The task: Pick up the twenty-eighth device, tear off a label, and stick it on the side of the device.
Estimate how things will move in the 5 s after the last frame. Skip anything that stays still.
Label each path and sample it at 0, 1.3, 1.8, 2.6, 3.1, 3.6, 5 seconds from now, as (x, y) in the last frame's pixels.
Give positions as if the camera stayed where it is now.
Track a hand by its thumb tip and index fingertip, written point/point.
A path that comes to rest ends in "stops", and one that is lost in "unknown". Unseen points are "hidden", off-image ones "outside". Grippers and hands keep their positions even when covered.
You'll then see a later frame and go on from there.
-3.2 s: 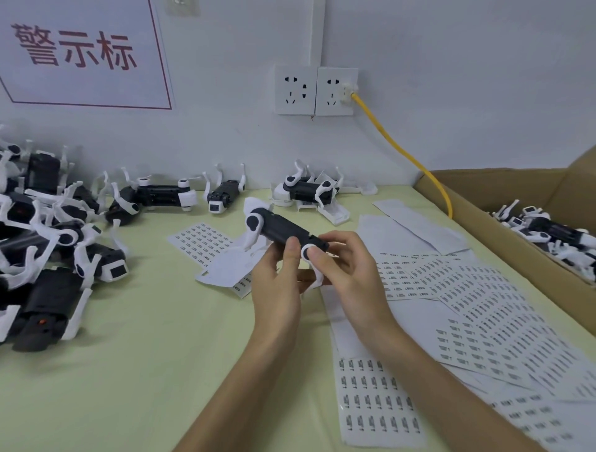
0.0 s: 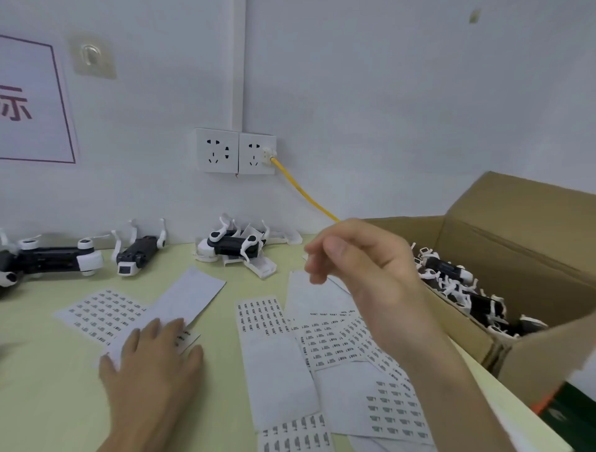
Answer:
black and white robot dog toy: hidden hidden hidden hidden (215, 270) (243, 270) (253, 321)
black and white robot dog toy: hidden hidden hidden outside (29, 389) stops
black and white robot dog toy: hidden hidden hidden (35, 314) (84, 312) stops
blank white backing sheet: (170, 312) (213, 320) stops

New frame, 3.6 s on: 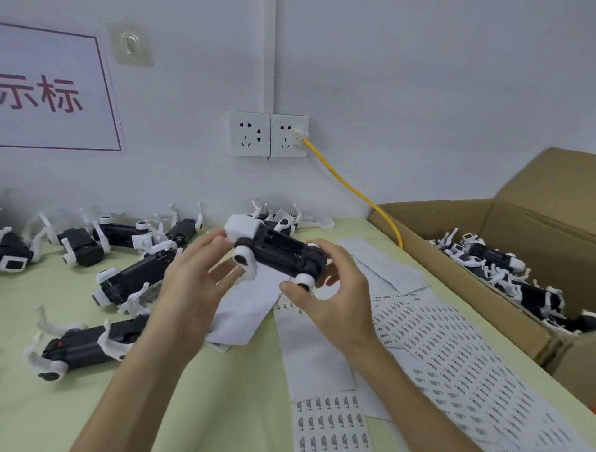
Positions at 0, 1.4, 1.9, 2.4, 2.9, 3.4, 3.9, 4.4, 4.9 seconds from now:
black and white robot dog toy: (277, 252) (287, 302) (256, 286) (243, 290) (245, 286) (250, 287) (251, 286) (250, 285) (269, 297)
half-used white label sheet: (312, 345) (312, 345) (312, 345) (314, 345) (318, 299) (300, 309) (302, 310) (308, 322) (317, 330)
left hand: (229, 245)/(239, 239) (283, 290)/(296, 297) (232, 266)/(272, 272) (242, 269)/(269, 285) (250, 280)/(271, 280) (255, 277)/(278, 275) (262, 279)/(280, 268) (257, 282)/(278, 264) (278, 298)/(294, 284)
right hand: (285, 283)/(305, 246) (283, 271)/(266, 296) (279, 291)/(282, 288) (293, 318)/(310, 290) (332, 263)/(321, 249) (301, 276)/(301, 271) (291, 289)/(297, 276) (290, 291)/(293, 279) (309, 275)/(309, 282)

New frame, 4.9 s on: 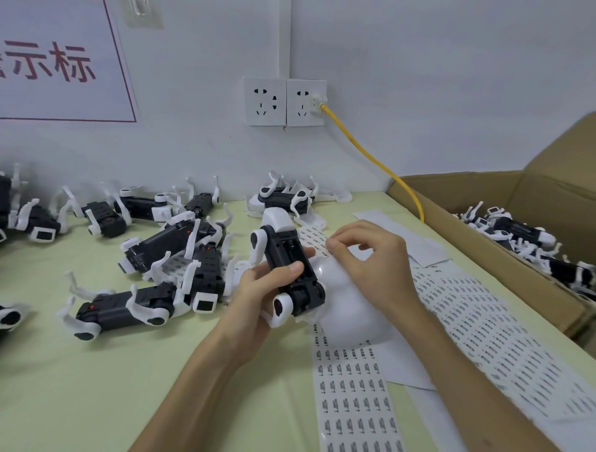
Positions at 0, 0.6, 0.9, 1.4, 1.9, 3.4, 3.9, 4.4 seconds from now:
black and white robot dog toy: (291, 264) (289, 262) (302, 273) (310, 285) (270, 254) (292, 261) (261, 249) (255, 230)
half-used white label sheet: (342, 294) (340, 302) (345, 310) (356, 323) (335, 316) stops
left hand: (300, 263)/(315, 252) (302, 265)/(313, 248) (318, 282)/(324, 273) (324, 295)/(327, 292) (274, 247)/(293, 251) (305, 263)/(314, 249) (250, 235)/(272, 236) (262, 231)/(286, 233)
right hand: (329, 244)/(330, 251) (315, 269)/(319, 266) (316, 266)/(324, 269) (331, 260)/(331, 267) (337, 250)/(329, 234) (319, 250)/(320, 256) (329, 238)/(320, 237) (296, 277)/(265, 242)

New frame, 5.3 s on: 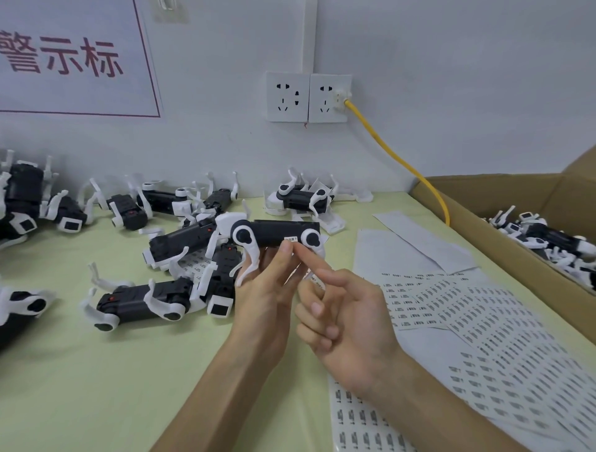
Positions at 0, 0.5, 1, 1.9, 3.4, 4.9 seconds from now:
black and white robot dog toy: (274, 233) (271, 235) (271, 238) (278, 237) (282, 238) (585, 237)
black and white robot dog toy: (223, 278) (223, 278) (223, 278) (223, 278) (223, 278) (233, 264)
left hand: (292, 244)/(290, 244) (292, 244)/(286, 245) (290, 246)/(283, 249) (288, 247)/(269, 263) (302, 243)/(304, 249) (240, 252)/(240, 245)
right hand: (314, 278)/(283, 247) (311, 277)/(281, 251) (312, 279)/(281, 255) (327, 266)/(285, 257) (310, 252)/(311, 235) (413, 232)/(402, 228)

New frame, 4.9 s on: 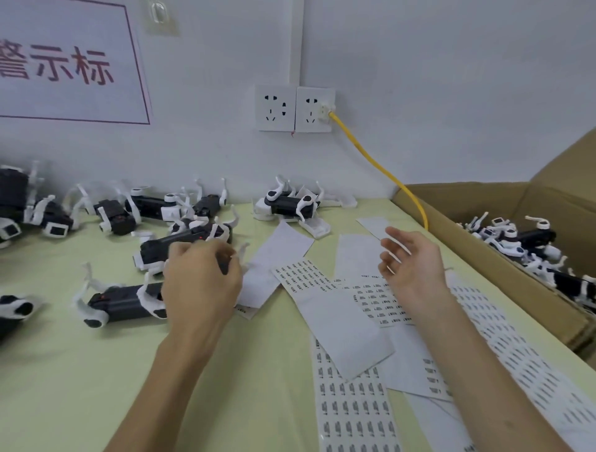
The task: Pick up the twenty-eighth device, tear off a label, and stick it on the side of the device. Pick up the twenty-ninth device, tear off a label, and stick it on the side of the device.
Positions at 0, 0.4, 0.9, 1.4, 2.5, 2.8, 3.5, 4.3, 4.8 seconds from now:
black and white robot dog toy: (223, 266) (244, 259) (282, 262) (314, 230) (272, 259) (281, 250) (322, 263) (299, 252) (312, 260)
left hand: (230, 255)/(230, 248) (202, 227)/(207, 234) (246, 243)/(253, 243) (279, 235)/(304, 241) (248, 239)/(285, 246) (257, 234)/(302, 245) (309, 254)/(329, 266) (280, 234)/(314, 235) (298, 250)/(319, 256)
right hand: (393, 235)/(382, 232) (353, 242)/(345, 239) (297, 279)/(306, 218) (318, 251)/(329, 233) (280, 288)/(289, 261) (291, 275)/(298, 252) (316, 245)/(332, 247) (315, 258)/(308, 231) (305, 260)/(313, 243)

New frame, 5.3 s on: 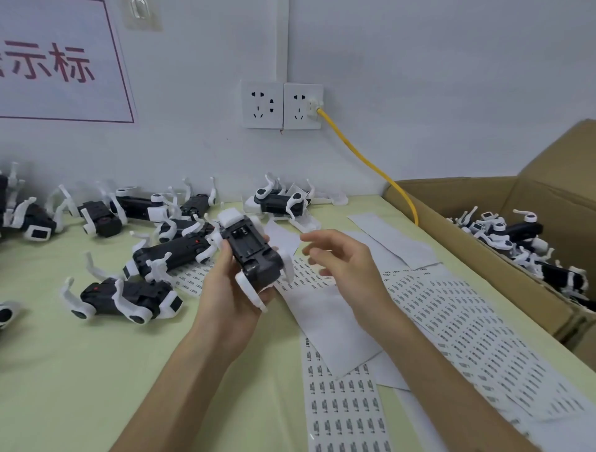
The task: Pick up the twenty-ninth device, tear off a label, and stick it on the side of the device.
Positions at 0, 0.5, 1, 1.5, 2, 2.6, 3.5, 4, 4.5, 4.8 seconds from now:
black and white robot dog toy: (250, 250) (244, 265) (256, 269) (275, 282) (261, 272) (276, 279) (307, 303) (301, 298) (254, 261) (273, 270)
half-used white label sheet: (324, 315) (329, 322) (329, 269) (325, 268) (319, 266) (330, 279) (361, 308) (354, 303) (344, 308) (344, 308)
left hand: (231, 234)/(271, 234) (269, 251)/(265, 254) (289, 264)/(297, 249) (305, 292)/(318, 264) (290, 271)/(304, 250) (306, 287)/(315, 261) (329, 326)/(331, 300) (331, 312)/(329, 289) (275, 245)/(295, 241) (300, 261)/(312, 256)
right hand: (311, 253)/(300, 240) (298, 297)/(311, 268) (340, 235)/(334, 228) (329, 239)/(324, 219) (316, 249)/(316, 232) (313, 251)/(314, 244) (331, 261)/(333, 267) (345, 229)/(342, 234) (328, 253)/(318, 228) (316, 263)/(307, 235)

